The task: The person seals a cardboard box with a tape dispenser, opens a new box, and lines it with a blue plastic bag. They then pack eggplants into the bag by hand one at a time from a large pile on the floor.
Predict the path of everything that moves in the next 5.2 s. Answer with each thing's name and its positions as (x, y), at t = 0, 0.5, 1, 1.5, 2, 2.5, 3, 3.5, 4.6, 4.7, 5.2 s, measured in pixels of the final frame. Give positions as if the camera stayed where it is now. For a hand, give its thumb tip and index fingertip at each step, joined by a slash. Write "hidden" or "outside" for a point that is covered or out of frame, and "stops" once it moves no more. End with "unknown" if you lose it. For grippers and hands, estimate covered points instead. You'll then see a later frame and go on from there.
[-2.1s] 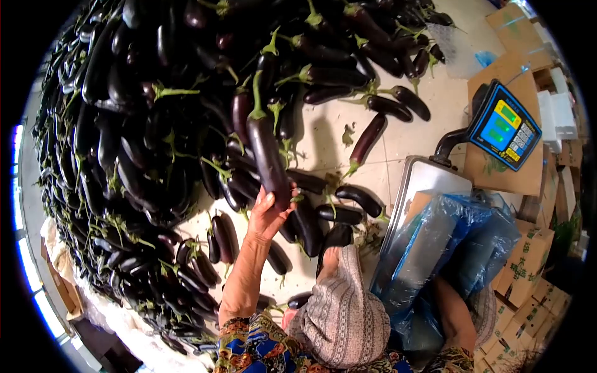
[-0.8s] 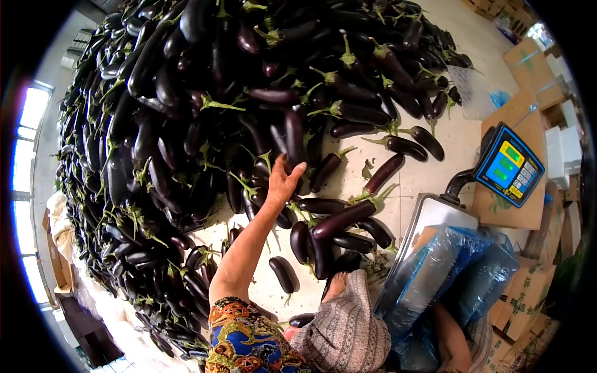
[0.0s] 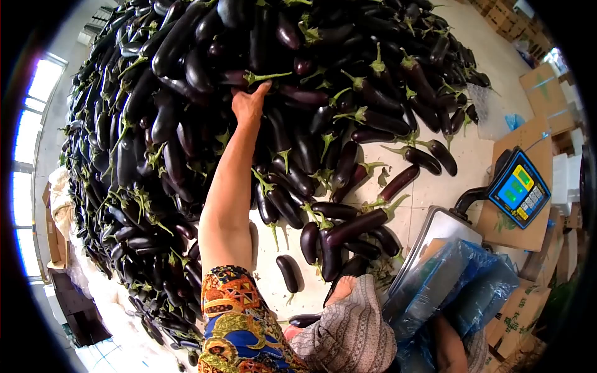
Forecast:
long purple eggplant: (357, 227) (357, 227) (357, 227) (357, 227) (357, 227) (357, 227) (357, 227) (357, 227) (376, 243) (364, 237) (395, 247)
thick purple eggplant: (303, 95) (306, 139) (324, 193) (324, 193) (333, 187) (439, 271) (468, 365) (428, 311) hidden hidden (447, 313)
dark eggplant with a long stem: (233, 78) (273, 169) stops
left hand: (267, 84)/(246, 88) (317, 173)/(307, 170) (279, 148)/(272, 139) (282, 177)/(278, 172) (329, 211)/(317, 194) (419, 299)/(419, 275) (450, 293)/(444, 281) (340, 234)/(342, 229) (374, 255)/(365, 235) (364, 248)/(355, 231) (441, 285)/(455, 273)

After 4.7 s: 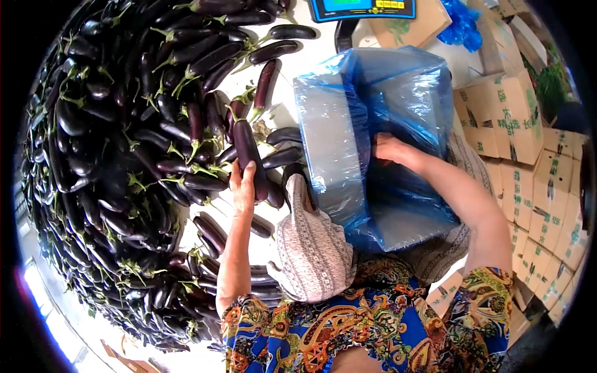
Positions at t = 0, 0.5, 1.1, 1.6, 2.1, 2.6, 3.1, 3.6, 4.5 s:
long purple eggplant: (248, 154) (274, 139) (274, 139) (274, 139) (265, 133) (249, 105) (281, 114) stops
thick purple eggplant: hidden (397, 156) (172, 53) (237, 119) (236, 116) (227, 89) (237, 96) stops
small dark purple eggplant: hidden hidden hidden (214, 114) (214, 114) (214, 114) (214, 114) (214, 114) (310, 187)
left hand: (252, 162)/(243, 155) (305, 137)/(308, 113) (235, 67)/(238, 61) (248, 147)/(239, 144) (291, 143)/(255, 134) (255, 114)/(248, 98) (309, 144)/(307, 137) (237, 141)/(220, 132) (282, 213)/(289, 180)
right hand: (362, 145)/(370, 142) (375, 127)/(378, 142) (370, 159)/(367, 142) (364, 152)/(360, 148) (366, 161)/(359, 154) (390, 145)/(383, 141) (385, 154)/(385, 150) (378, 162)/(378, 155) (298, 183)/(263, 165)

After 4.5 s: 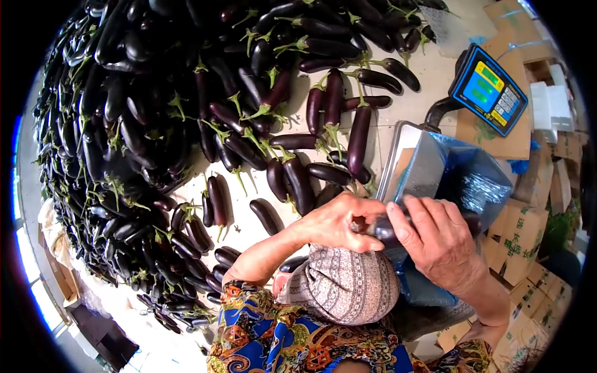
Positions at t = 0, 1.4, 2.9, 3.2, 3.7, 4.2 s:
small dark purple eggplant: (392, 228) (300, 96) stops
curved purple eggplant: (278, 90) (274, 123) (308, 114) stops
plump dark eggplant: (228, 154) (228, 154) (228, 154) (225, 146) (280, 177) (473, 245)
left hand: (370, 241)/(383, 214) (269, 171)/(247, 157) (260, 168)/(257, 167) (240, 154)/(219, 155) (276, 192)/(276, 182) (446, 227)/(479, 225)
right hand: (411, 227)/(402, 200) (407, 226)/(407, 218) (426, 232)/(427, 223) (412, 225)/(408, 224) (401, 231)/(408, 224) (474, 225)/(476, 218)

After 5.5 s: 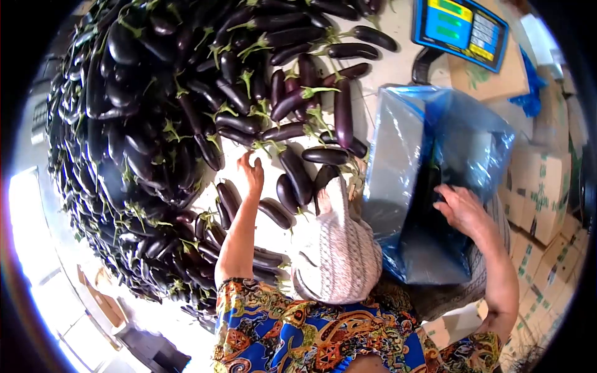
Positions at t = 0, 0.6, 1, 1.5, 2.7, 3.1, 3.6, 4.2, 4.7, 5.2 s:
dark eggplant with a long stem: (238, 122) (238, 122) (244, 130) (334, 181) hidden hidden hidden hidden hidden hidden
slender curved dark eggplant: (237, 136) (228, 138) (236, 165) (236, 165) (236, 165) (236, 165) (236, 165) (236, 165) hidden hidden
purple eggplant with a green stem: (284, 132) (284, 132) (284, 132) (284, 132) (286, 131) (465, 155) (437, 150) hidden hidden hidden
glossy dark eggplant: (234, 97) (234, 97) (234, 97) (234, 97) (234, 97) (234, 97) (234, 97) (236, 96) (251, 116) (251, 116)
dark purple eggplant: (206, 95) (206, 95) (206, 95) (206, 95) (206, 95) (206, 95) (206, 95) (206, 95) (217, 101) (225, 127)
left hand: (257, 158)/(250, 151) (254, 131)/(233, 131) (261, 141)/(247, 140) (299, 230)/(317, 183) (291, 143)/(282, 123) (433, 181)/(461, 169) (299, 153)/(301, 145) (254, 104)/(245, 113) (229, 119)/(212, 116) (232, 130)/(229, 136)
right hand: (440, 205)/(442, 190) (434, 203)/(432, 187) (437, 188)/(435, 175) (388, 194)/(364, 171) (428, 152)/(427, 147) (485, 142)/(458, 145) (428, 149)/(434, 148) (430, 151)/(435, 145) (430, 157)/(435, 147) (431, 166)/(438, 162)

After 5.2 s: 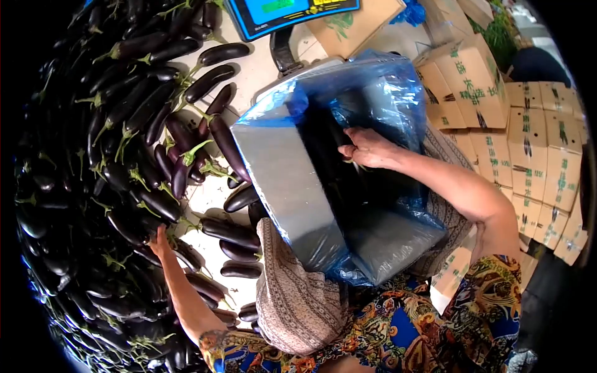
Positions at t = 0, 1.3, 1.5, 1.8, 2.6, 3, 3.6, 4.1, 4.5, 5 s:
dark purple eggplant: (149, 227) (354, 149) (348, 143) (335, 146) (346, 159) (380, 149) (355, 127) (352, 128) hidden hidden
left hand: (156, 226)/(158, 232) (327, 185)/(329, 170) (325, 188)/(322, 179) (327, 186)/(323, 180) (337, 149)/(349, 141) (367, 137)/(379, 127) (328, 170)/(334, 152) (344, 175)/(349, 164) (191, 242)/(191, 237) (220, 277)/(219, 274)
right hand: (341, 148)/(346, 138) (346, 137)/(353, 121) (339, 128)/(340, 118) (341, 141)/(331, 126) (350, 152)/(345, 150) (387, 158)/(385, 135) (372, 168)/(357, 143) (365, 163)/(354, 154) (376, 165)/(348, 145) (372, 168)/(354, 150)

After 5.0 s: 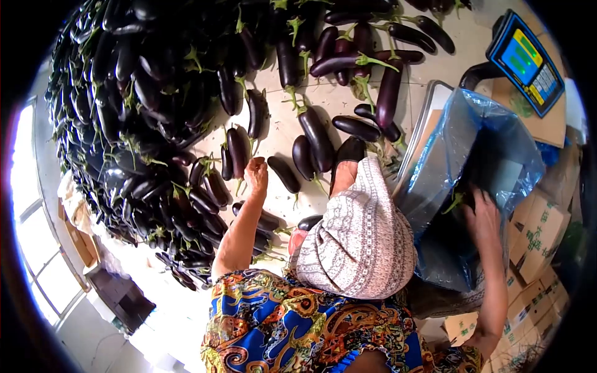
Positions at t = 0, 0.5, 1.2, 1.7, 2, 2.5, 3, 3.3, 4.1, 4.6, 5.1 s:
slender curved dark eggplant: (256, 114) (256, 114) (286, 110) (468, 160) (502, 178) (481, 144) (481, 151) (481, 146) hidden hidden hidden
left hand: (263, 162)/(263, 160) (259, 154)/(246, 145) (266, 126)/(288, 127) (473, 169)/(450, 147) (509, 191)/(495, 178) (462, 170)/(475, 143) (470, 175)/(466, 140) (466, 165)/(466, 141) (482, 170)/(486, 165) (313, 77)/(312, 70) (392, 101)/(385, 88)
right hand: (470, 206)/(473, 183) (471, 214)/(474, 200) (477, 203)/(480, 191) (514, 216)/(520, 207) (515, 215)/(521, 209) (500, 229)/(508, 218) (462, 173)/(450, 178) (436, 173)/(431, 172) (434, 160)/(439, 146) (444, 197)/(441, 185) (472, 194)/(475, 184)

